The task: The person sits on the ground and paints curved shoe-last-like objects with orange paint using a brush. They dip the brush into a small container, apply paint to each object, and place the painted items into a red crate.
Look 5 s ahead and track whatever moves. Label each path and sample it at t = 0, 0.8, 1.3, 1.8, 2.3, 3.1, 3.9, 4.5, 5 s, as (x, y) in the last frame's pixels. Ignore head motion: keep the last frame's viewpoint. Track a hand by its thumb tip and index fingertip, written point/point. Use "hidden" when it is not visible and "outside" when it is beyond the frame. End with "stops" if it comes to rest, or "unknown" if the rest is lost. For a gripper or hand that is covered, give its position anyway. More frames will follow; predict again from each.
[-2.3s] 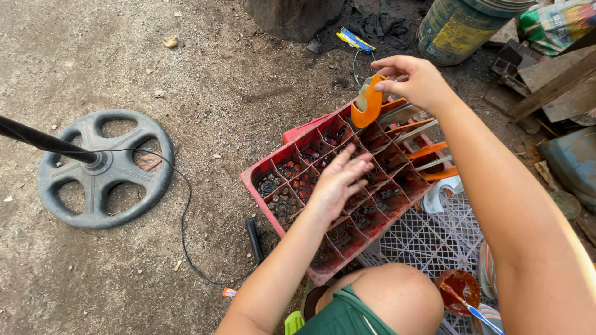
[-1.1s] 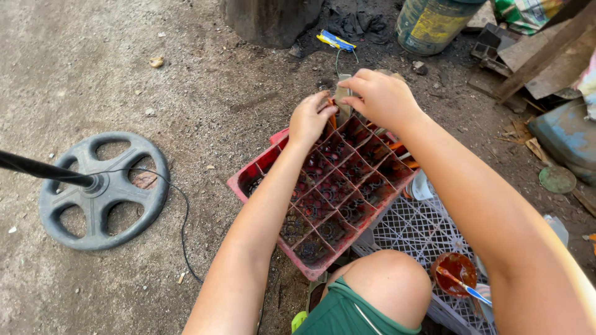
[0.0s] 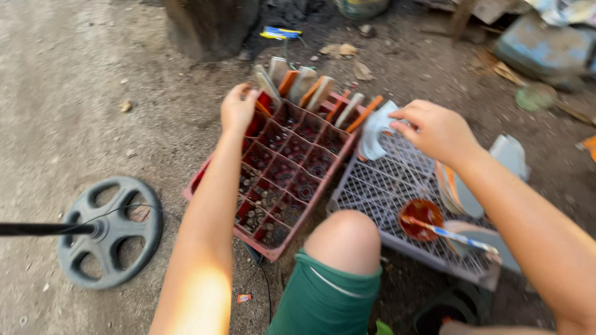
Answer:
gray curved pieces held together: hidden hidden hidden hidden (369, 208) (383, 183) (393, 166) (373, 176) (373, 179)
stack of gray and orange curved pieces: (454, 189) (454, 189) (458, 157) (457, 166) (470, 186) stops
left hand: (254, 92)/(247, 85) (456, 165)/(457, 140) (429, 166)/(427, 153) (422, 161)/(419, 150) (360, 139)/(354, 118) (395, 144)/(380, 140) (368, 125)/(358, 107) (372, 126)/(371, 114) (371, 124)/(374, 124)
right hand: (393, 128)/(391, 118) (505, 214)/(513, 206) (440, 182)/(463, 164) (465, 159)/(471, 147) (367, 214)/(400, 196) (396, 187)/(402, 171) (384, 171)/(398, 169) (352, 198)/(371, 182) (356, 207)/(374, 192)

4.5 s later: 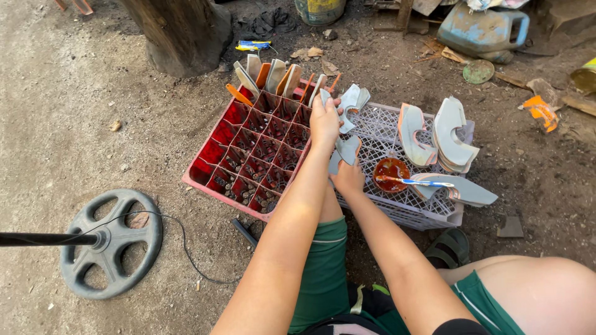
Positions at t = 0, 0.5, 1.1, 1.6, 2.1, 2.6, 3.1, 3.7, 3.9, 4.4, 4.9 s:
gray curved pieces held together: (345, 152) (344, 154) (355, 143) (389, 146) (390, 134) (396, 137) (421, 120) (408, 117) (436, 159) (440, 158) (400, 137)
pale orange curved piece: hidden (359, 147) (360, 161) stops
left hand: (331, 101)/(329, 92) (330, 100)/(333, 101) (345, 105)/(352, 102) (388, 116)/(370, 92) (371, 100)/(395, 97) (391, 111)/(393, 91) (407, 132)/(418, 131) (412, 140)/(412, 130) (430, 183)/(428, 163) (415, 187)/(421, 160) (386, 174)/(383, 146)
right hand: (329, 174)/(344, 158) (334, 181)/(347, 165) (371, 170)/(388, 141) (389, 178)/(415, 142) (386, 172)/(401, 155) (386, 171)/(397, 165) (405, 157)/(402, 151) (428, 152)/(433, 144) (476, 131)/(452, 125) (486, 127)/(458, 138) (414, 175)/(419, 167)

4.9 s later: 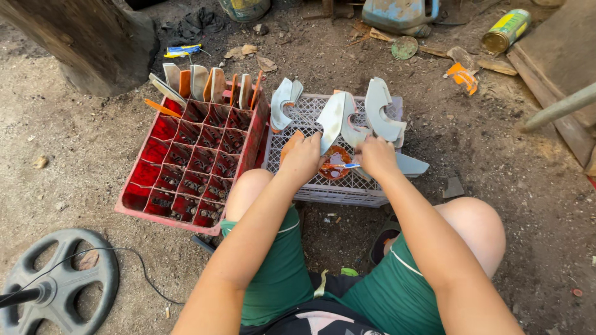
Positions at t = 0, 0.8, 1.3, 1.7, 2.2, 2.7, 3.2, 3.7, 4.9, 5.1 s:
blue and white toothbrush: (348, 166) (345, 159) (368, 151) (368, 135) (354, 147) (351, 147) (363, 142) (373, 131) (371, 137) (351, 153)
gray curved pieces held together: (331, 123) (333, 127) (328, 127) (338, 132) (339, 132) (345, 137) (341, 133) (337, 130) (328, 118) (333, 118)
left hand: (325, 161)/(317, 134) (323, 159)/(319, 141) (313, 156)/(313, 142) (316, 160)/(325, 141) (315, 159)/(323, 141) (317, 163)/(329, 142) (318, 161)/(327, 140) (317, 158)/(322, 141) (318, 150)/(316, 131) (317, 150)/(319, 135)
right hand: (354, 156)/(358, 148) (357, 163)/(361, 155) (381, 161)/(382, 152) (371, 148)/(376, 148) (369, 152)/(373, 149) (366, 149)/(370, 147) (370, 149)/(373, 147) (381, 140)/(385, 138) (380, 145)/(383, 139) (359, 157)/(362, 152)

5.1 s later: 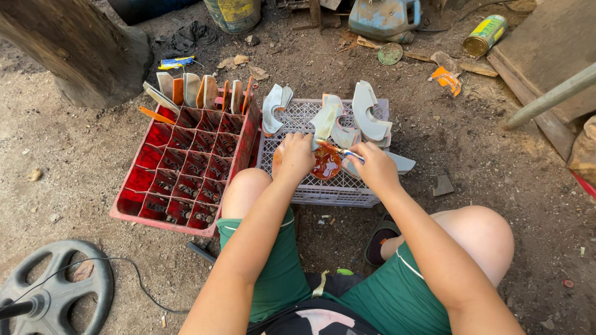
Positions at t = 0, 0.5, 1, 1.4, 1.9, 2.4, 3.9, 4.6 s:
blue and white toothbrush: (341, 151) (347, 149) (400, 117) (381, 113) (348, 129) (338, 131) (376, 114) (358, 127)
gray curved pieces held together: (324, 121) (330, 117) (316, 117) (324, 121) (320, 131) (319, 133) (330, 125) (327, 125)
left hand: (310, 152)/(312, 137) (306, 151)/(313, 129) (316, 144)/(307, 128) (319, 151)/(312, 131) (305, 131)/(324, 134) (307, 129)/(325, 136) (316, 156)/(315, 137) (312, 157)/(313, 137)
right hand: (350, 157)/(353, 152) (358, 157)/(357, 156) (403, 128)/(400, 123) (387, 129)/(386, 125) (358, 140)/(358, 133) (355, 136)/(357, 130) (385, 129)/(383, 126) (369, 139)/(366, 133)

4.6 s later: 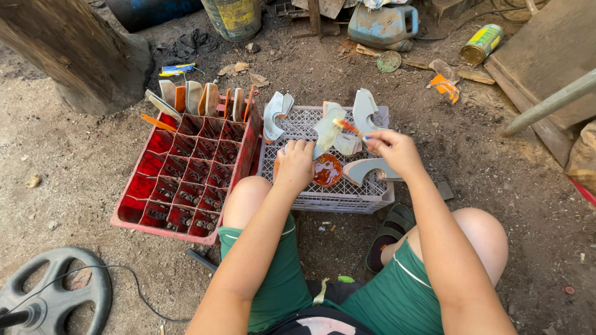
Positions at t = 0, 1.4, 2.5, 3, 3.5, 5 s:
blue and white toothbrush: (358, 133) (384, 123) (363, 130) (335, 140) (362, 121) (396, 111)
gray curved pieces held together: (327, 131) (329, 132) (320, 133) (320, 135) (315, 126) (351, 134)
left hand: (312, 162)/(313, 143) (323, 146)/(330, 147) (308, 133)/(325, 138) (305, 132)/(322, 141) (297, 129)/(316, 135) (325, 152)/(346, 125)
right hand: (369, 144)/(366, 139) (395, 127)/(380, 131) (371, 141)/(363, 142) (350, 146)/(351, 142) (365, 136)/(365, 132) (375, 135)/(375, 138)

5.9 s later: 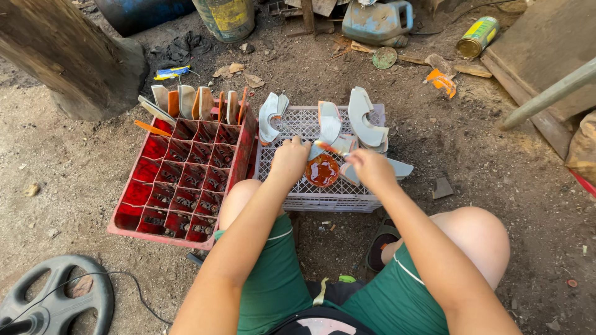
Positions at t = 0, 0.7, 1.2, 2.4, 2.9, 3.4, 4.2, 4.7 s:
blue and white toothbrush: (339, 153) (357, 131) (347, 149) (354, 131) (338, 165) (358, 145) (342, 153) (347, 158)
gray curved pieces held together: (326, 136) (328, 143) (323, 150) (319, 141) (310, 161) (308, 159) (318, 167) (320, 169)
left hand: (299, 158)/(306, 146) (300, 158)/(309, 147) (298, 156)/(306, 149) (299, 167)/(309, 144) (310, 167)/(317, 157) (300, 164)/(315, 157) (308, 169)/(324, 167) (309, 170)/(326, 167)
right hand: (350, 155)/(355, 154) (360, 143)/(361, 142) (357, 149)/(358, 154) (360, 140)/(361, 136) (342, 166)/(345, 162) (368, 154)/(367, 152) (348, 161)/(346, 157) (361, 153)/(360, 150)

